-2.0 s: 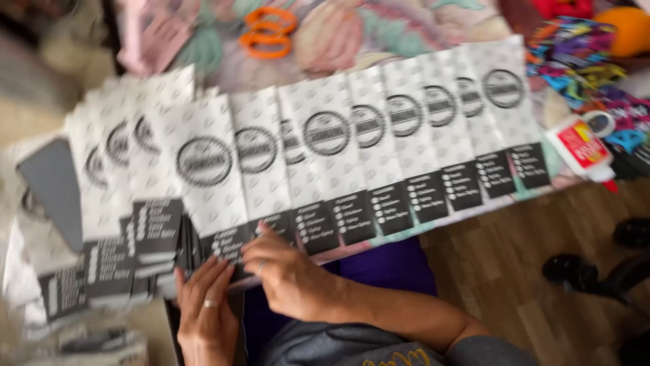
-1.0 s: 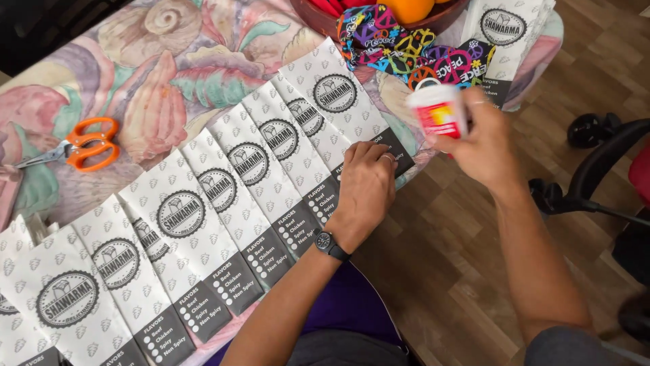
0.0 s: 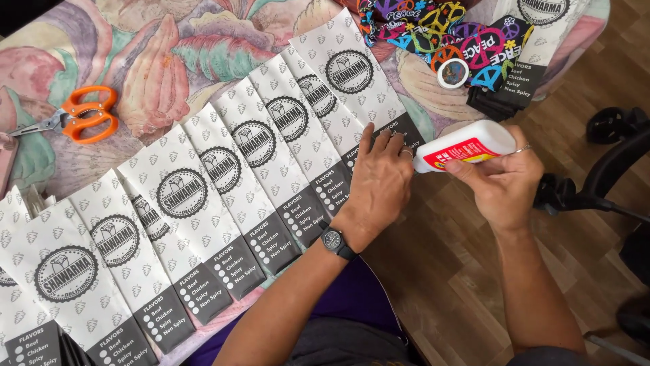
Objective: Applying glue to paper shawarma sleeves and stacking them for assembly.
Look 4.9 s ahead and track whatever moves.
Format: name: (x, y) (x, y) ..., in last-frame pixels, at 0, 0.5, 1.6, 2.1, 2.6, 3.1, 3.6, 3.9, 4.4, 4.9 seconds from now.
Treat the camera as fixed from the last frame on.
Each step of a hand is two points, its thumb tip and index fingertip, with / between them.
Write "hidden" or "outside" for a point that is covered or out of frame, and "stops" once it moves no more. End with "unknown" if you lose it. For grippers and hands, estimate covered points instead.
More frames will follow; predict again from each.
white glue bottle with red nozzle: (465, 146) (495, 139) (508, 142) (513, 147) (461, 156) (450, 160) (436, 168) (448, 159) (463, 152) (468, 167)
left hand: (400, 165)/(401, 163) (410, 161)/(404, 155) (397, 162)/(403, 161) (383, 163)/(397, 142) (383, 196)/(376, 176) (384, 205)/(375, 176) (361, 188)/(377, 174) (356, 188)/(374, 176) (366, 182)/(377, 187) (340, 198)/(347, 197)
right hand: (445, 162)/(475, 140) (480, 147)/(517, 129) (512, 142)/(535, 130) (501, 155)/(536, 138) (453, 166)/(484, 149) (435, 170)/(467, 156) (422, 179)/(448, 158) (438, 170)/(468, 157) (470, 152)/(485, 142) (457, 173)/(482, 150)

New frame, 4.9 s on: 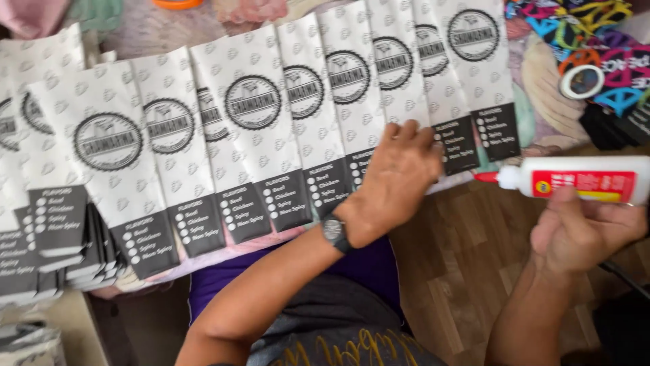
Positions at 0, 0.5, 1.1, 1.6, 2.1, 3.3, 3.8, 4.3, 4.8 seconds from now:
white glue bottle with red nozzle: (579, 180) (501, 176) (530, 180) (492, 178) (521, 183) (430, 191) (444, 190) (375, 203) (394, 200)
left hand: (416, 166)/(427, 167) (415, 199)/(414, 178) (417, 187)/(415, 177) (396, 182)/(425, 164) (380, 173)/(379, 176) (355, 185)/(374, 174) (323, 196)/(323, 201) (326, 228)/(321, 203) (312, 200)/(324, 198)
right hand: (559, 183)/(604, 168) (484, 185)/(525, 160) (512, 189)/(550, 170) (477, 189)/(517, 167) (506, 192)/(536, 183) (414, 205)/(441, 180) (430, 201)/(464, 174) (359, 222)/(383, 192) (381, 215)/(406, 188)

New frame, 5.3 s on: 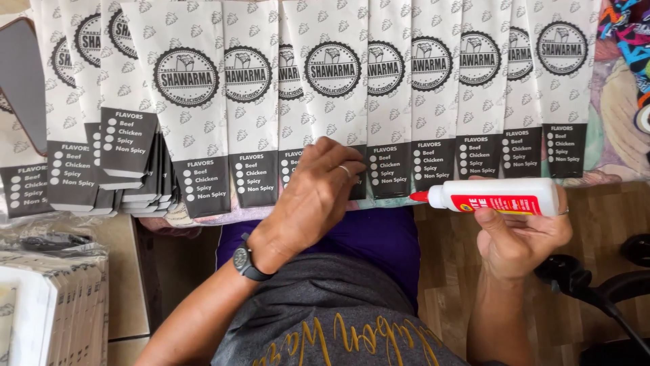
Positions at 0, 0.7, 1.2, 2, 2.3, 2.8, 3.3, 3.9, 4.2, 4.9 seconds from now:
white glue bottle with red nozzle: (495, 197) (407, 192) (397, 193) (369, 193) (342, 193) (364, 193) (395, 192) (290, 195) (319, 193) (325, 194)
left hand: (357, 170)/(364, 167) (340, 205)/(339, 191) (332, 185)/(340, 190) (294, 214)/(295, 199) (294, 216)/(293, 200) (289, 197)/(294, 197) (261, 191)/(271, 185) (246, 226)/(240, 199) (241, 217)/(238, 200) (215, 204)/(238, 200)
right hand: (482, 207)/(518, 185) (390, 209)/(423, 182) (378, 206)/(408, 185) (353, 207)/(383, 183) (330, 210)/(355, 183) (352, 207)/(381, 184) (387, 205)/(425, 173) (275, 212)/(298, 184) (306, 210)/(331, 180) (317, 209)/(345, 181)

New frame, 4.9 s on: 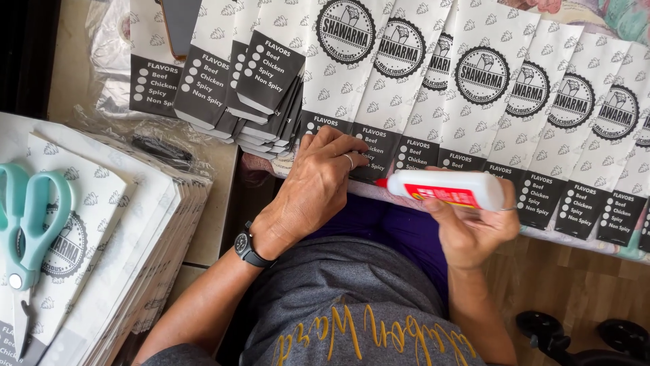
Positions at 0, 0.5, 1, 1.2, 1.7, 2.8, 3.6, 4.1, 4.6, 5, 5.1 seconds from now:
white glue bottle with red nozzle: (445, 189) (403, 172) (362, 162) (398, 169) (356, 163) outside outside outside stops
black and white paper shawarma sleeve: (475, 102) (475, 102) (475, 102) (475, 102) (475, 102) (475, 102) (475, 102) (475, 102) (608, 88) (612, 102) (612, 100)
left hand: (343, 163)/(364, 167) (311, 177)/(313, 158) (308, 184)/(312, 159) (309, 174)/(311, 158) (290, 157)/(310, 159) (606, 159)/(637, 148) (458, 80)/(474, 64) outside outside outside outside
right hand: (433, 201)/(471, 183) (380, 187)/(419, 164) (336, 179)/(367, 151) (382, 186)/(415, 159) (329, 177)/(362, 153) outside outside outside outside outside outside

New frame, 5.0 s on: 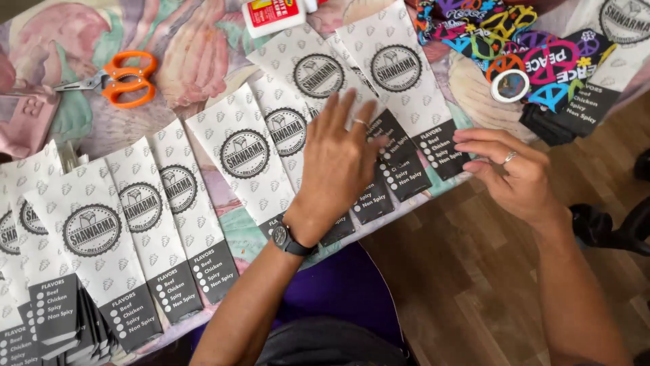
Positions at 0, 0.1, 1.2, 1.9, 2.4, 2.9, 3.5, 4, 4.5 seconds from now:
black and white paper shawarma sleeve: (333, 89) (334, 87) (376, 64) (235, 174) (228, 190) stops
left hand: (386, 136)/(372, 102) (365, 126)/(347, 97) (378, 96)/(365, 36) (221, 242)/(204, 224) (224, 267)/(218, 260) (446, 188)/(466, 164) (460, 180)/(452, 181) (450, 175)/(443, 176) (444, 174)/(443, 165)
right hand: (467, 157)/(459, 150) (461, 151)/(459, 144) (412, 173)/(406, 156) (430, 137)/(432, 131) (391, 168)/(403, 168) (474, 163)/(467, 154) (474, 166)/(472, 165) (466, 165)/(479, 159) (462, 156)/(473, 139)

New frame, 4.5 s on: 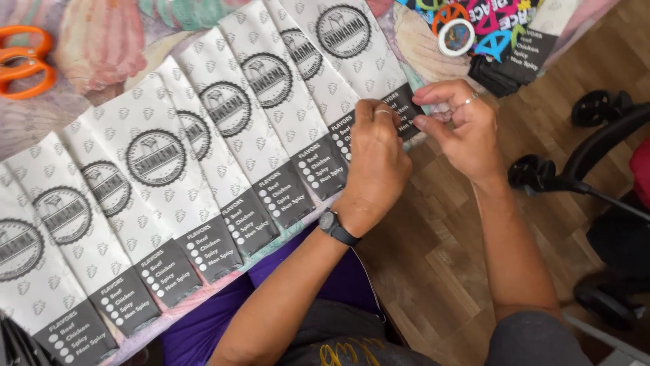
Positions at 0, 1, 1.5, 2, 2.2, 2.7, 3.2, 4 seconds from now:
left hand: (399, 138)/(396, 129) (370, 142)/(384, 126) (364, 179)/(363, 165) (362, 176)/(360, 181) (361, 170)/(358, 180) (358, 170)/(352, 168) (363, 168)/(354, 154) (399, 130)/(394, 118)
right hand: (414, 117)/(423, 98) (414, 104)/(410, 84) (372, 165)/(368, 151) (382, 160)/(380, 161) (378, 154)/(381, 158) (368, 150)/(376, 139) (379, 142)/(376, 139) (413, 113)/(418, 90)

